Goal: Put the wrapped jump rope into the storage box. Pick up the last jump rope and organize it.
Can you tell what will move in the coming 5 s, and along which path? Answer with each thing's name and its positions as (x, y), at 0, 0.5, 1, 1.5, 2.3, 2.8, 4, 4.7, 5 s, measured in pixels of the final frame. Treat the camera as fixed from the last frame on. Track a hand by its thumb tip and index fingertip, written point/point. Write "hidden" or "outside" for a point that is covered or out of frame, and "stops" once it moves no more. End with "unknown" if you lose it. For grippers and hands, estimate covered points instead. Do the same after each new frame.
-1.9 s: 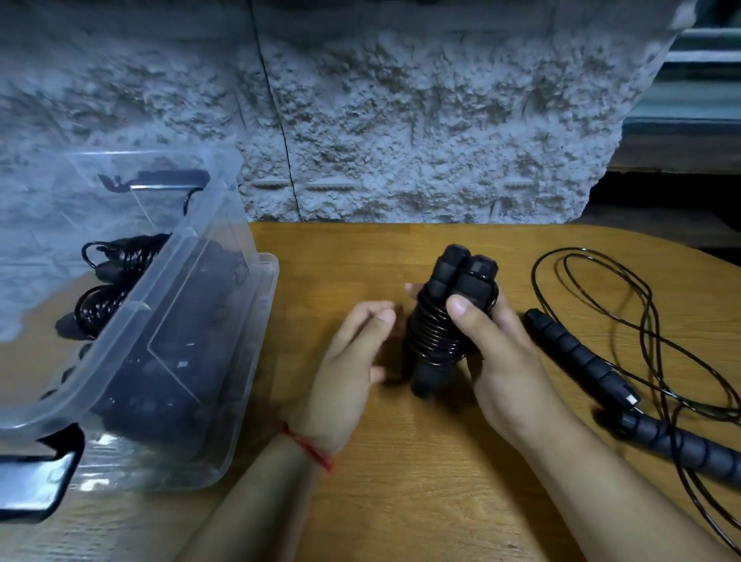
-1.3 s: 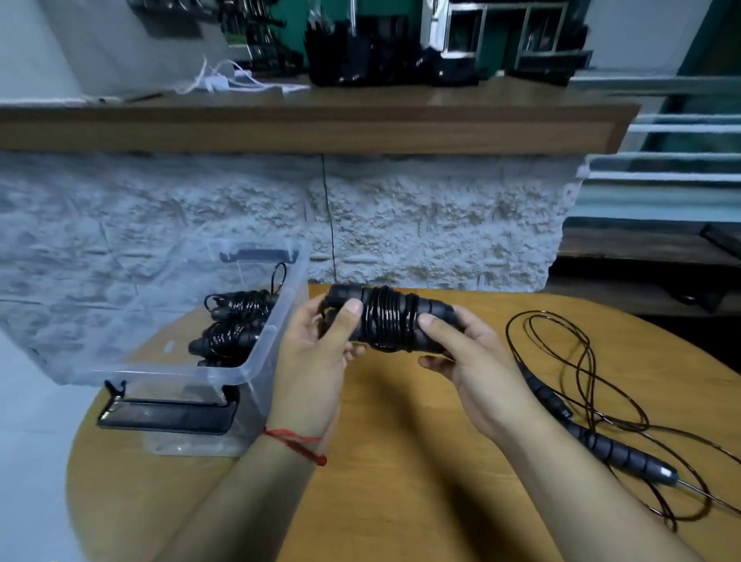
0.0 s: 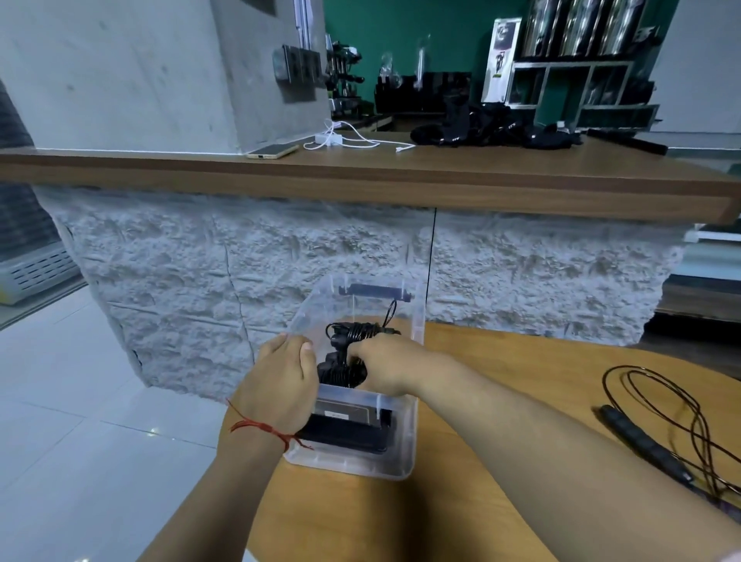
black jump rope with foam handles: (343, 371) (357, 371) (367, 373) stops
black jump rope with foam handles: (666, 454) (666, 454) (666, 454) (671, 484) (626, 479) (554, 508) (592, 306) (601, 502) (497, 416)
left hand: (302, 345)/(312, 353) (329, 356)/(326, 354) (593, 414)/(586, 396) (651, 478)/(680, 450) (647, 460)/(623, 442) (660, 554)/(632, 506) outside outside (474, 284)/(485, 317)
right hand: (368, 377)/(361, 371) (378, 367)/(388, 368) (622, 410)/(627, 410) outside (711, 527)/(688, 489) (650, 547)/(641, 517) outside outside outside

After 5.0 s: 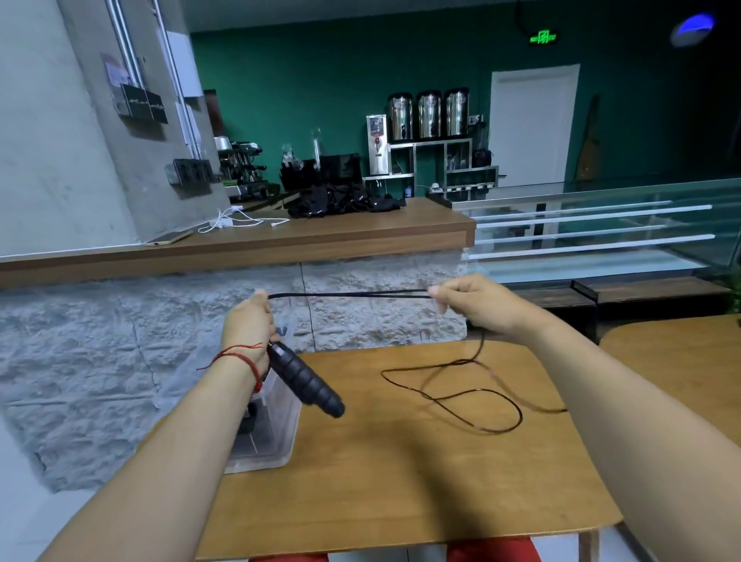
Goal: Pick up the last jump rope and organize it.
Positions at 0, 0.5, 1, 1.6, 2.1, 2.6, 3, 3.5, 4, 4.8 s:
black jump rope with foam handles: (308, 378) (354, 475) (345, 480) (349, 508) (346, 510) (345, 503) (335, 462) (343, 481) (339, 496) (339, 502)
left hand: (265, 297)/(265, 312) (380, 267)/(386, 302) (284, 283)/(289, 303) (411, 268)/(401, 309) (278, 256)/(283, 281) (310, 280)/(312, 294) (337, 292)/(348, 294) (344, 337)/(332, 332) (316, 376)/(322, 388) (338, 480)/(331, 496)
right hand: (428, 289)/(447, 314) (384, 282)/(399, 303) (447, 283)/(479, 300) (399, 292)/(403, 311) (466, 290)/(505, 304) (464, 309)/(476, 324) (439, 283)/(446, 290) (439, 375)/(441, 382) (363, 446)/(376, 448) (339, 484)/(345, 477)

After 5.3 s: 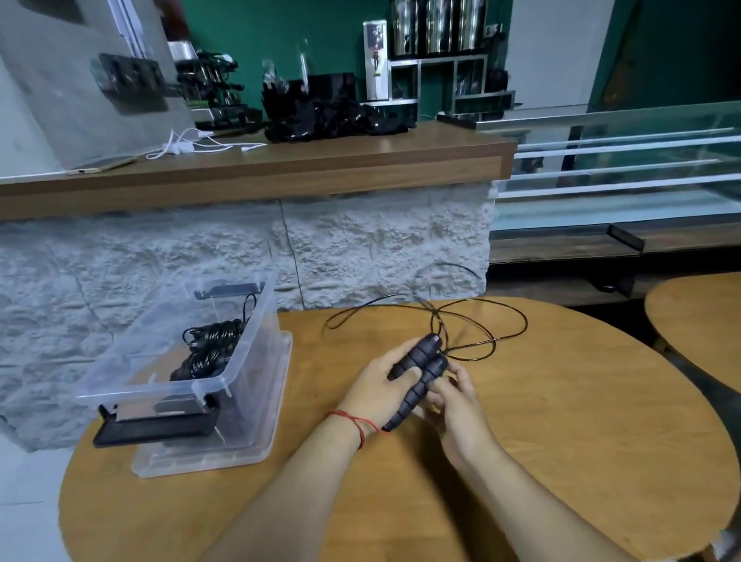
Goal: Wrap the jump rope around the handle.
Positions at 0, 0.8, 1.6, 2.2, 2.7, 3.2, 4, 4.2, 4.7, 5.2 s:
black jump rope with foam handles: (415, 377) (383, 357) (376, 361) (376, 360) (379, 365) (338, 347) (313, 345) (332, 339) (381, 352) (410, 389)
left hand: (412, 372)/(427, 342) (378, 358)/(378, 335) (371, 364)/(371, 340) (367, 382)/(369, 347) (370, 382)/(379, 360) (365, 362)/(355, 345) (335, 346)/(326, 346) (353, 340)/(343, 345) (388, 359)/(388, 348) (389, 380)/(402, 356)
right hand: (423, 383)/(429, 364) (395, 361)/(403, 344) (383, 350)/(379, 347) (386, 344)/(388, 359) (399, 340)/(401, 359) (401, 340)/(398, 353) (403, 350)/(428, 364) (406, 340)/(417, 352) (375, 353)/(386, 359) (403, 355)/(411, 368)

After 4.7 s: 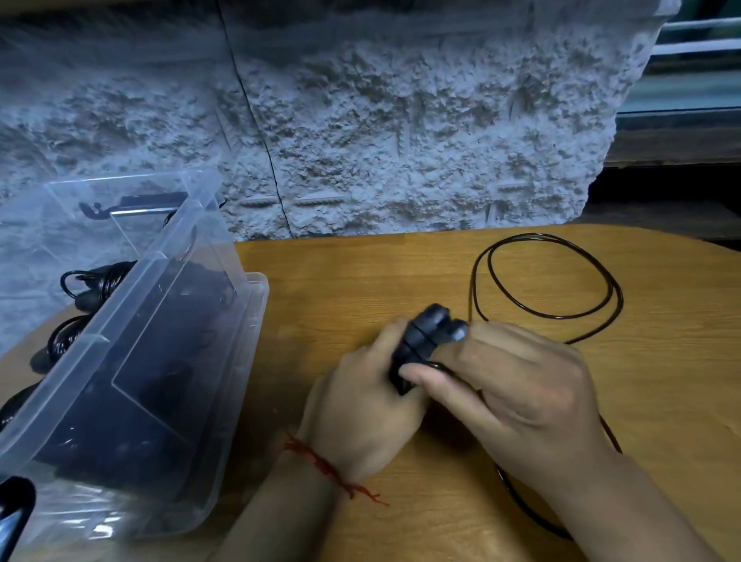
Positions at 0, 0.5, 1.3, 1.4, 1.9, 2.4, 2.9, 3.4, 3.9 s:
black jump rope with foam handles: (423, 345) (488, 432) (381, 338) (369, 333) (341, 306) (392, 333) (469, 421) (526, 474) (473, 387)
left hand: (436, 358)/(435, 330) (439, 404)/(468, 353) (366, 328)/(393, 333) (354, 314)/(379, 327) (342, 316)/(330, 302) (384, 334)/(388, 323) (471, 455)/(460, 357) (500, 425)/(499, 385) (468, 430)/(443, 345)
right hand: (414, 360)/(436, 366) (473, 357)/(482, 376) (399, 357)/(405, 363) (396, 366)/(406, 377) (430, 378)/(436, 396) (419, 379)/(415, 385) (445, 381)/(462, 379) (467, 413)/(463, 414) (449, 372)/(450, 378)

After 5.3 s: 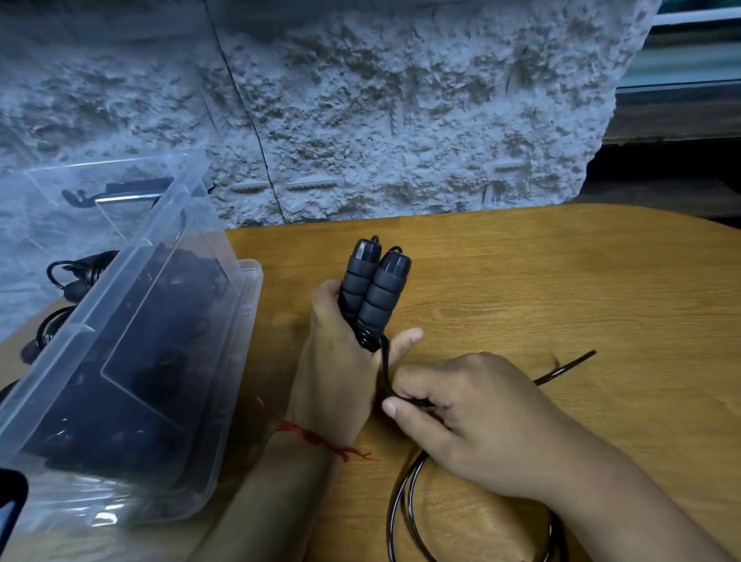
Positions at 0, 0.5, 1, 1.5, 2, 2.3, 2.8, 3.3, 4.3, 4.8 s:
black jump rope with foam handles: (372, 297) (365, 296) (377, 295) (464, 397) (495, 422) (341, 289) (341, 292) (367, 293) (466, 429) (475, 417)
right hand: (389, 409)/(424, 421) (393, 412)/(430, 429) (406, 390)/(456, 419) (457, 362)/(474, 360) (451, 372)/(475, 374) (425, 349)/(444, 376) (413, 362)/(422, 392) (390, 380)/(420, 416) (451, 396)/(481, 381) (456, 367)/(496, 364)

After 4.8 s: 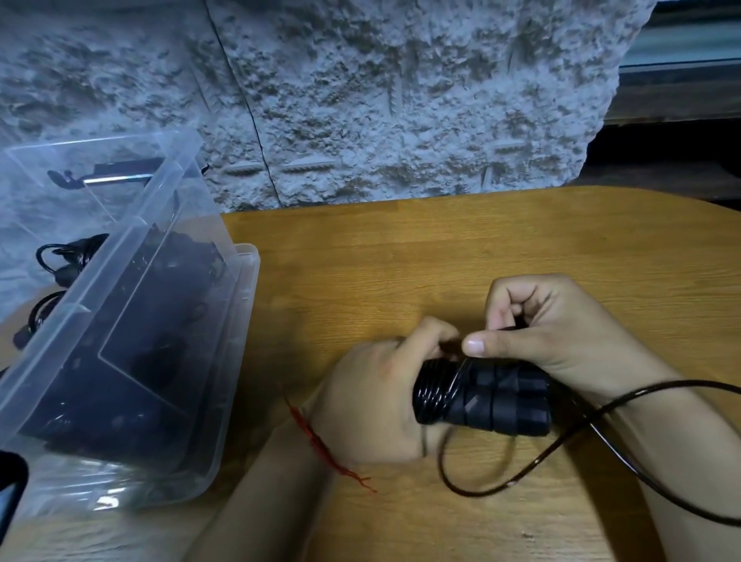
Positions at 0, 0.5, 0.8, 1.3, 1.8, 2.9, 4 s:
black jump rope with foam handles: (477, 394) (459, 354) (371, 291) (341, 275) (385, 283) (437, 362) (348, 299)
left hand: (472, 390)/(470, 347) (471, 382)/(465, 316) (400, 309)/(405, 295) (371, 292)/(364, 276) (423, 303)/(376, 274) (432, 391)/(449, 335) (361, 316)/(379, 304)
right hand: (460, 344)/(499, 341) (479, 331)/(458, 356) (448, 361)/(410, 323) (441, 328)/(417, 351) (377, 361)/(415, 409) (500, 308)/(447, 299) (603, 231)/(571, 235)

